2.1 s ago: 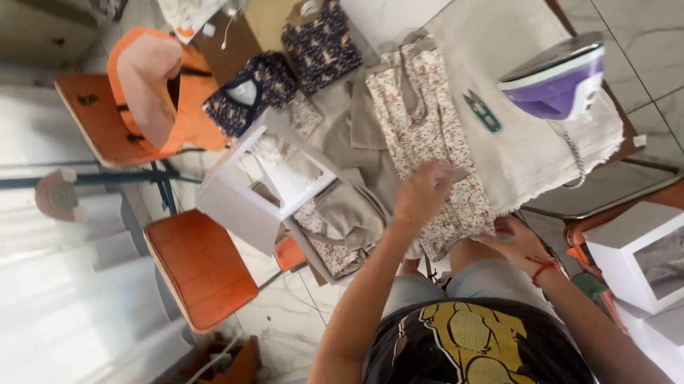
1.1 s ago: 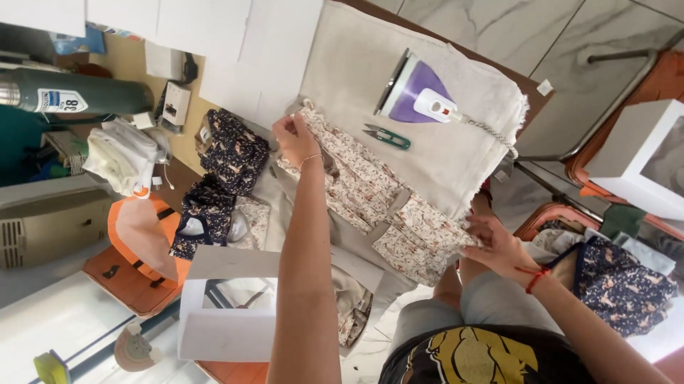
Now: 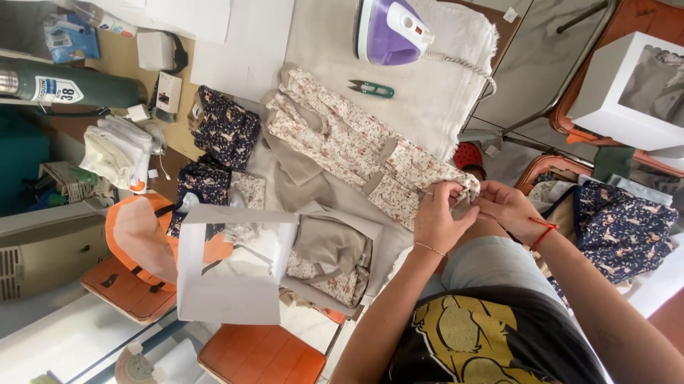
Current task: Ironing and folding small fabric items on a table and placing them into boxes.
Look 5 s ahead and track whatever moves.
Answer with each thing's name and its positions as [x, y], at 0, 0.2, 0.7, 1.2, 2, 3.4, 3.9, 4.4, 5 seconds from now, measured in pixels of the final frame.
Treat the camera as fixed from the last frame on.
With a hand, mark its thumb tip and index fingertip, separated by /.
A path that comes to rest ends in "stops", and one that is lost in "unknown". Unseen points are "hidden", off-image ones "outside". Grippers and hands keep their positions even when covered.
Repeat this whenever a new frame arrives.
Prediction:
cream floral baby romper: [366, 153] [365, 151] [358, 148] [357, 149] [360, 149] [353, 149] [356, 150] [361, 150] [376, 164]
left hand: [477, 208]/[458, 190] [472, 206]/[457, 189] [416, 178]/[405, 180] [410, 176]/[401, 179] [460, 212]/[450, 191] [421, 214]/[413, 173] [454, 220]/[445, 186] [409, 181]/[415, 176] [280, 80]/[284, 82]
right hand: [472, 201]/[468, 189] [474, 198]/[468, 190] [466, 192]/[464, 187] [465, 190]/[463, 186] [472, 193]/[469, 195] [457, 195]/[444, 176] [463, 177]/[462, 184] [466, 184]/[466, 186] [480, 197]/[476, 187]

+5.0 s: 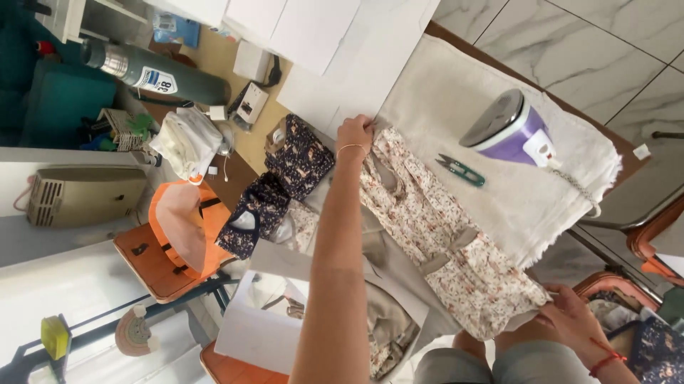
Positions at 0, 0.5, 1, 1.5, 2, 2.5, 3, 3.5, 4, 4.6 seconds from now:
cream floral baby romper: [449, 235] [449, 228] [450, 229] [442, 230] [428, 221] stops
cream floral baby romper: [440, 235] [441, 231] [443, 230] [432, 221] [422, 206] stops
left hand: [370, 124]/[372, 125] [378, 104]/[370, 114] [392, 130]/[386, 117] [539, 345]/[507, 311] [472, 295]/[480, 282] [469, 283]/[469, 271] [441, 277]/[436, 271] [463, 305]/[462, 268] [464, 305]/[462, 269] [470, 309]/[469, 273]
right hand: [540, 304]/[536, 289] [544, 297]/[540, 279] [531, 283]/[536, 276] [537, 289]/[539, 280] [494, 310]/[507, 279] [502, 299]/[509, 273] [509, 299]/[519, 279] [510, 289]/[499, 272] [492, 302]/[479, 290] [498, 308]/[484, 295]

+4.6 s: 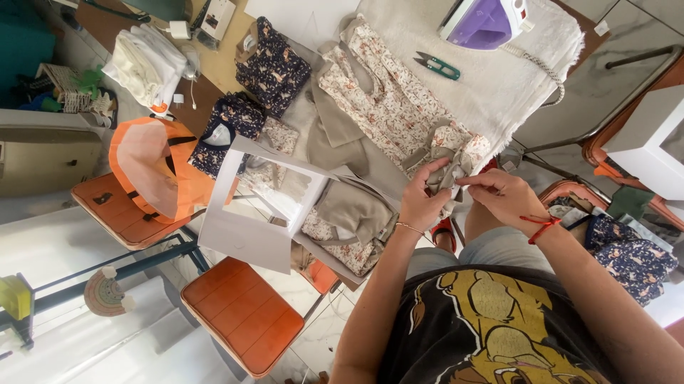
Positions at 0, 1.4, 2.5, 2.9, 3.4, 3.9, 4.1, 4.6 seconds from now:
cream floral baby romper: [411, 110] [412, 125] [419, 123] [443, 157] [446, 138] [509, 138] [512, 136] [502, 131]
cream floral baby romper: [402, 110] [407, 122] [397, 118] [371, 107] [250, 63] [281, 73] stops
left hand: [449, 193]/[447, 161] [464, 211]/[472, 179] [458, 187]/[441, 178] [382, 143]/[365, 134] [205, 73]/[119, 79] [395, 99]/[376, 107] [385, 59]/[355, 74] [365, 47]/[359, 48]
right hand: [474, 190]/[461, 181] [474, 185]/[483, 203] [480, 181]/[482, 180] [474, 190]/[507, 201] [500, 174]/[492, 190] [596, 178]/[605, 155] [599, 178]/[604, 159] [578, 212]/[583, 182]

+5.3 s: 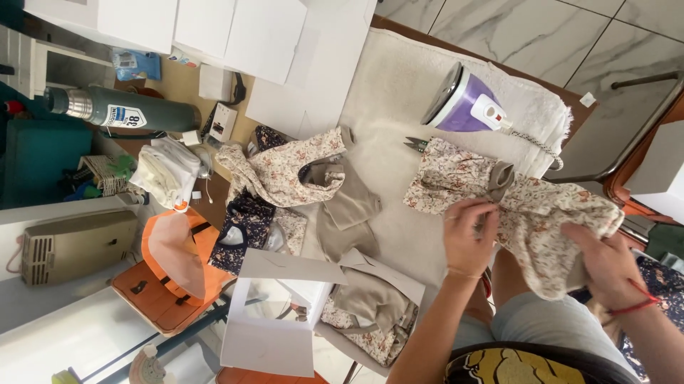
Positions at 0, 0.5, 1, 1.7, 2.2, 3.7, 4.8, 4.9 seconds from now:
cream floral baby romper: [513, 208] [457, 189] [450, 187] [538, 225] outside outside stops
white window gift box: [659, 165] [659, 165] [659, 165] [659, 165] [659, 165] outside outside outside
left hand: [496, 211]/[495, 206] [433, 213]/[430, 216] [416, 208]/[413, 214] [533, 235]/[492, 203] [644, 201]/[623, 197] outside outside outside
right hand: [562, 224]/[558, 225] [496, 167]/[504, 159] [472, 162]/[468, 154] [572, 234]/[541, 224] outside/[678, 282] outside outside outside

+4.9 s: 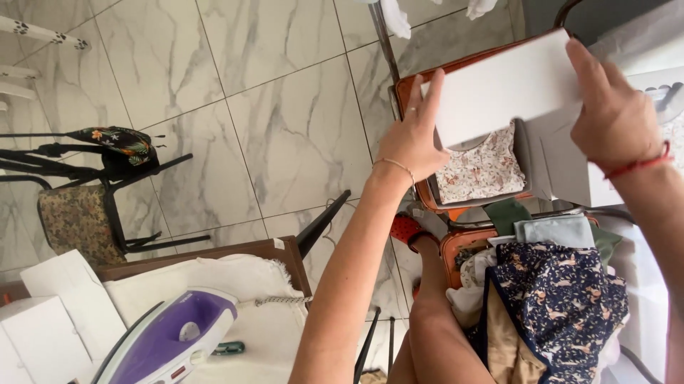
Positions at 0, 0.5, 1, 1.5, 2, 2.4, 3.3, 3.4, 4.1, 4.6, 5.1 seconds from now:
white window gift box: [492, 123] [485, 157] [483, 158] [482, 151] [474, 153] [472, 150] [445, 177] stops
left hand: [438, 155]/[439, 70] [427, 203]/[459, 195] [458, 214]/[449, 188] [454, 203]/[449, 206] [412, 194]/[429, 188] [424, 188]/[430, 191] [411, 265]/[421, 274] [396, 372]/[402, 334] outside outside outside
right hand: [601, 101]/[571, 48] [550, 197]/[531, 175] [538, 196]/[525, 179] [533, 198]/[515, 180] [526, 206]/[513, 185] [498, 208]/[493, 187] [472, 249]/[470, 233] [432, 293]/[423, 299] outside outside outside

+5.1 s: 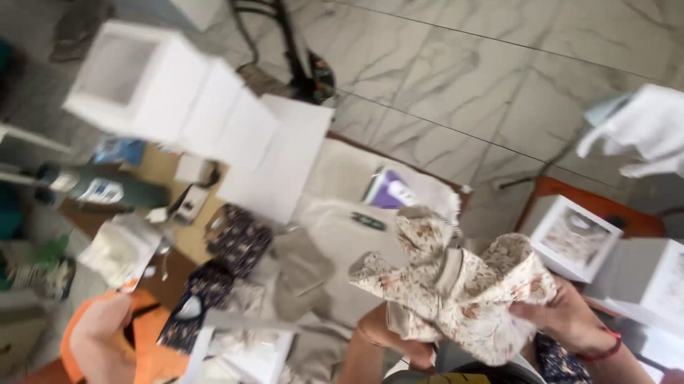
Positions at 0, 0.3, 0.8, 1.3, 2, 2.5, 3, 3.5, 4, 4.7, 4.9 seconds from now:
cream floral baby romper: [465, 293] [537, 254] [637, 197] [611, 138] [611, 138] [611, 138] [611, 138] [611, 138] [611, 138] hidden hidden
white window gift box: [262, 350] [262, 350] [262, 350] [262, 350] [262, 350] [314, 373] [314, 378] [318, 374] [444, 303] [568, 237] [553, 249]
left hand: [432, 304]/[444, 313] [482, 209]/[459, 223] [643, 70]/[655, 108] [563, 182]/[533, 168] outside outside outside outside [423, 343]/[393, 299] [430, 306]/[428, 290] [330, 312]/[328, 311]
right hand: [521, 313]/[506, 280] [642, 273]/[646, 239] outside [658, 171]/[662, 164] [275, 356]/[261, 310] [335, 339]/[289, 328] [341, 367]/[345, 333] [342, 361]/[344, 338] [488, 348]/[462, 316] [585, 275]/[575, 265] [512, 281]/[514, 273]

